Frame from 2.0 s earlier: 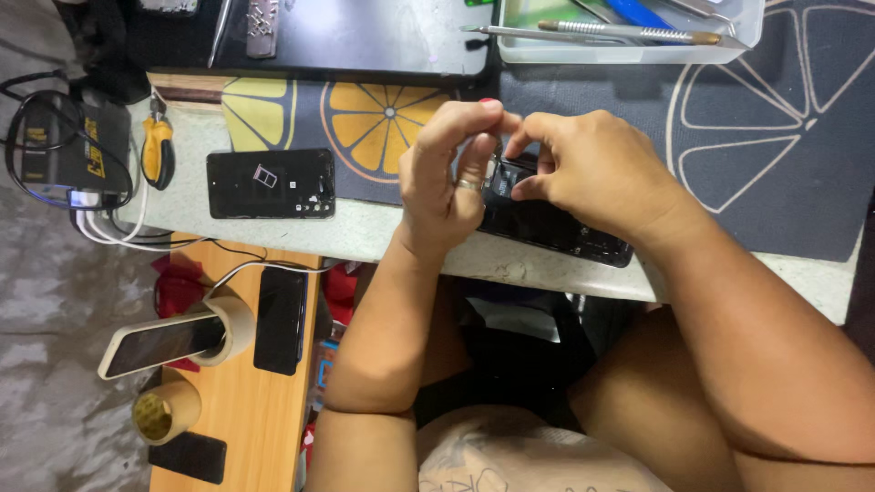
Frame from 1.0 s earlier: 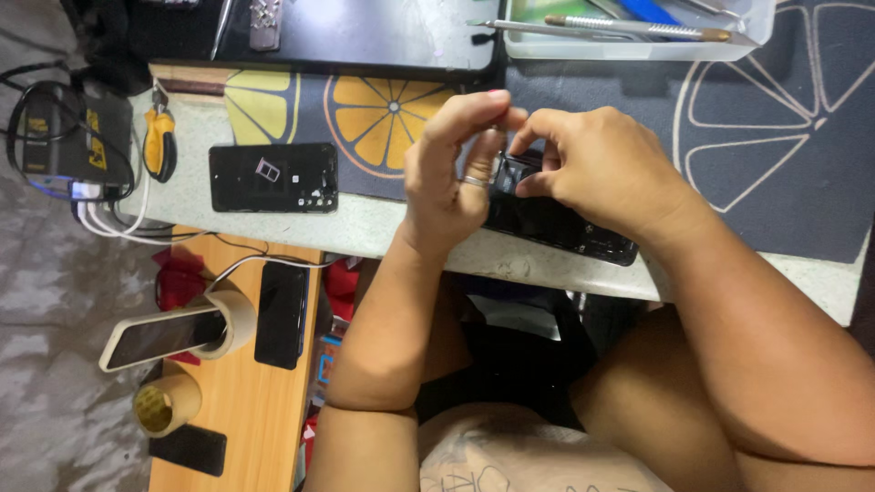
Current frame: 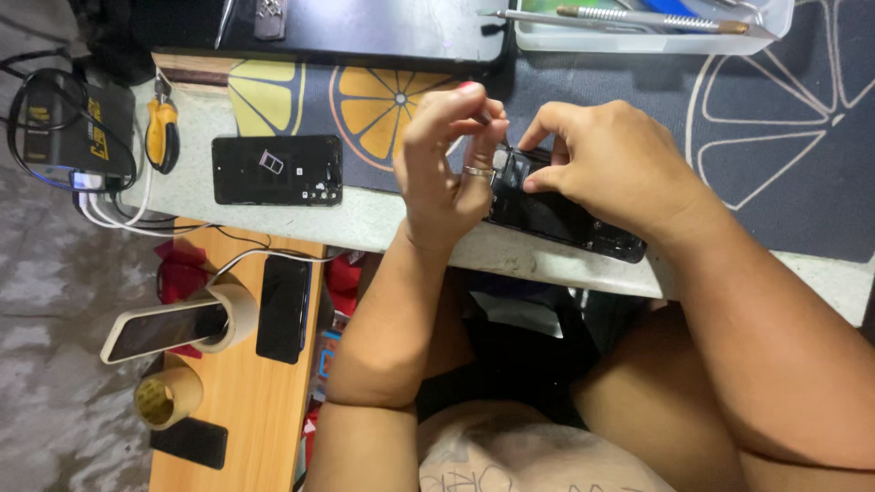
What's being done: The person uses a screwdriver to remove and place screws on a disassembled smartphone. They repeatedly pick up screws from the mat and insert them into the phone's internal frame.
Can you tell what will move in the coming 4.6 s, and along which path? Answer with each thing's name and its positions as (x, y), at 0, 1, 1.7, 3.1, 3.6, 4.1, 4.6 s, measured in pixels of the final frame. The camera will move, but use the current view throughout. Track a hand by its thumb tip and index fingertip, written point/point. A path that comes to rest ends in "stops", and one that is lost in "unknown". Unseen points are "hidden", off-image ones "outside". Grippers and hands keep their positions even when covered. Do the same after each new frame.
red-capped precision screwdriver: (485, 119) (477, 115) (490, 119) (429, 112) (380, 106) (390, 110) (401, 100)
disassembled smartphone with exposed internals: (561, 215) (561, 212) (563, 212) (554, 221) (496, 195) (496, 195) (535, 206)
left hand: (502, 120)/(471, 89) (497, 118)/(446, 87) (514, 120)/(475, 91) (462, 108)/(378, 83) (397, 92)/(304, 69) (408, 95)/(324, 69) (419, 87)/(329, 47)
right hand: (524, 187)/(529, 145) (523, 188)/(528, 144) (525, 187)/(532, 144) (536, 226)/(553, 168) (567, 168)/(563, 120) (621, 234)/(632, 101) (530, 249)/(538, 152)

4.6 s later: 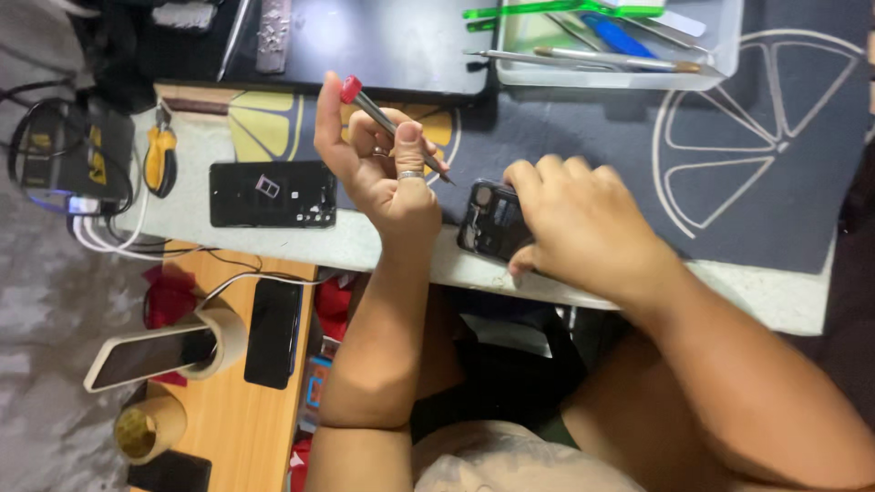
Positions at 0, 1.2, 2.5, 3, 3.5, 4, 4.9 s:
red-capped precision screwdriver: (394, 131) (480, 135) (335, 111) (357, 110) (395, 106) (442, 151) (345, 152)
disassembled smartphone with exposed internals: (517, 227) (551, 184) (522, 197) (484, 198) (524, 207) (530, 211) (527, 218)
left hand: (411, 120)/(330, 85) (489, 149)/(475, 173) (375, 101)/(381, 130) (397, 99)/(401, 97) (410, 117)/(419, 92) (463, 122)/(455, 123) (363, 102)/(370, 99)
right hand: (513, 267)/(518, 178) (570, 246)/(572, 143) (513, 238)/(523, 174) (480, 241)/(461, 196) (522, 244)/(499, 203) (514, 247)/(509, 213) (520, 263)/(513, 220)

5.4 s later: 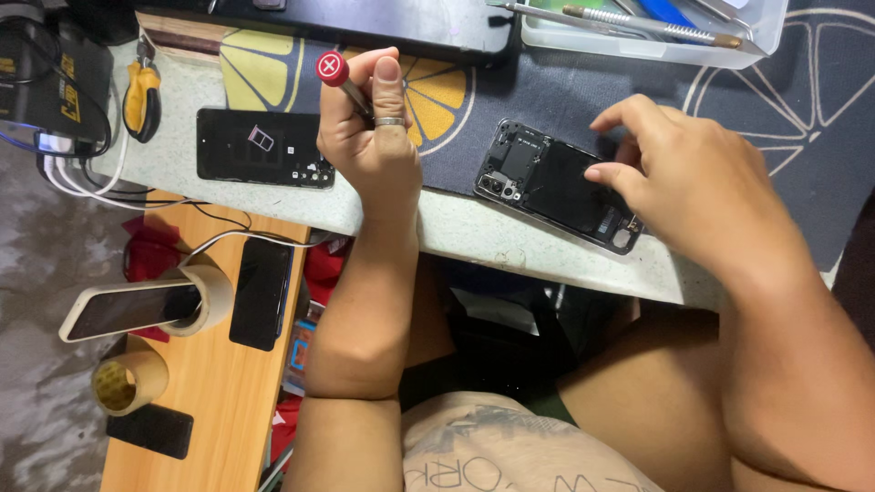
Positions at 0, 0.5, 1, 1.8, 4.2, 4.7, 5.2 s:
red-capped precision screwdriver: (357, 100) (503, 169) (486, 146) (371, 96) (510, 149) (498, 145) (461, 131)
disassembled smartphone with exposed internals: (562, 186) (562, 186) (562, 186) (545, 176) (584, 190) stops
left hand: (386, 45)/(392, 43) (531, 157)/(525, 106) (522, 138)/(516, 76) (441, 42)/(419, 50) (541, 99)/(502, 133) (528, 90)/(495, 125) (499, 59)/(469, 109)
right hand: (593, 171)/(605, 128) (582, 95)/(571, 80) (641, 89)/(641, 71) (536, 225)/(515, 175) unknown

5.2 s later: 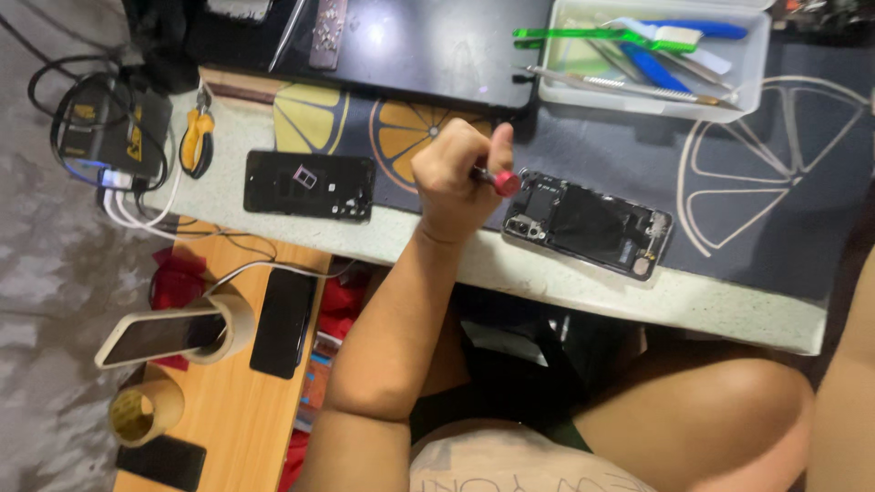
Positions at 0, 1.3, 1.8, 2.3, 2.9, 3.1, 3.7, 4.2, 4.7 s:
red-capped precision screwdriver: (480, 174) (391, 176) (394, 174) (398, 171) (393, 175) (390, 176) (398, 174) stops
disassembled smartphone with exposed internals: (587, 224) (587, 224) (587, 224) (587, 224) (550, 219) (547, 232) (558, 240) stops
left hand: (513, 118)/(488, 156) (411, 117)/(411, 156) (413, 118)/(413, 156) (414, 119)/(416, 158) (412, 127)/(412, 164) (411, 125)/(412, 163) (418, 126)/(418, 162) stops

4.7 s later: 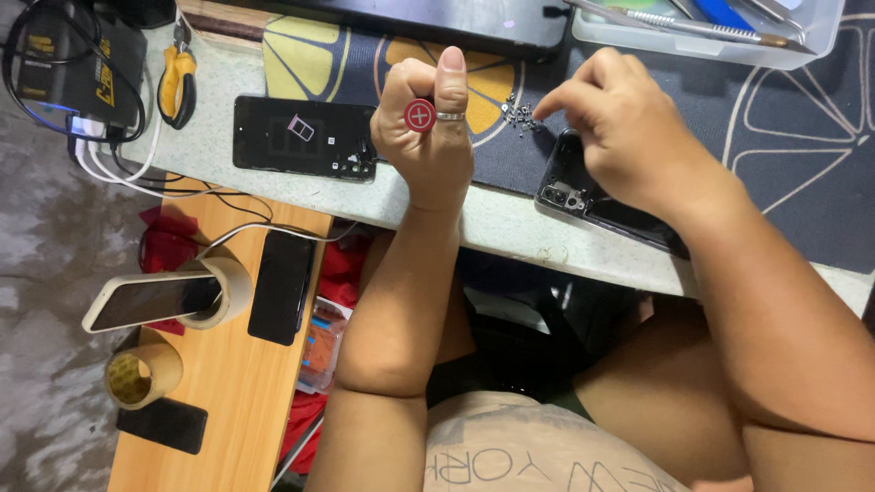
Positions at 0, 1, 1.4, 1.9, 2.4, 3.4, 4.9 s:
red-capped precision screwdriver: (421, 118) (423, 117) (423, 119) (421, 120) (420, 121) (413, 120) (483, 77)
left hand: (452, 60)/(447, 104) (455, 63)/(450, 107) (455, 65)/(450, 108) (454, 64)/(448, 109) (452, 67)/(447, 110) (446, 65)/(442, 89) (494, 88)/(422, 50)
right hand: (581, 124)/(539, 112) (573, 135)/(528, 124) (583, 117)/(546, 104) (587, 116)/(549, 107) (565, 109)/(554, 98) (541, 101)/(551, 102) (595, 89)/(601, 49)

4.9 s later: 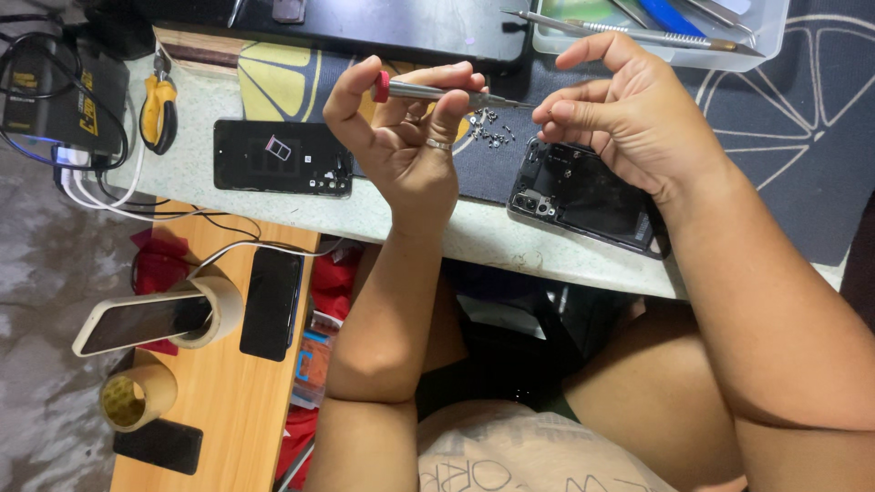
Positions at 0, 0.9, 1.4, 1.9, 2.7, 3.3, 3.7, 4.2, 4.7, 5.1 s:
red-capped precision screwdriver: (444, 94) (423, 93) (424, 93) (425, 91) (429, 94) (440, 99) stops
left hand: (456, 103)/(383, 72) (437, 89)/(366, 67) (436, 88)/(366, 67) (438, 86)/(368, 66) (431, 97)/(353, 82) (447, 104)/(370, 96) (447, 106)/(369, 98) (432, 106)/(355, 94) (442, 106)/(362, 99) (443, 109)/(365, 100)
right hand: (558, 99)/(562, 59) (530, 105)/(535, 82) (518, 122)/(522, 98) (519, 118)/(523, 106) (530, 81)/(534, 88) (545, 73)/(540, 86) (540, 74)/(535, 87) (549, 68)/(541, 91) (545, 73)/(540, 94) (543, 76)/(536, 97)

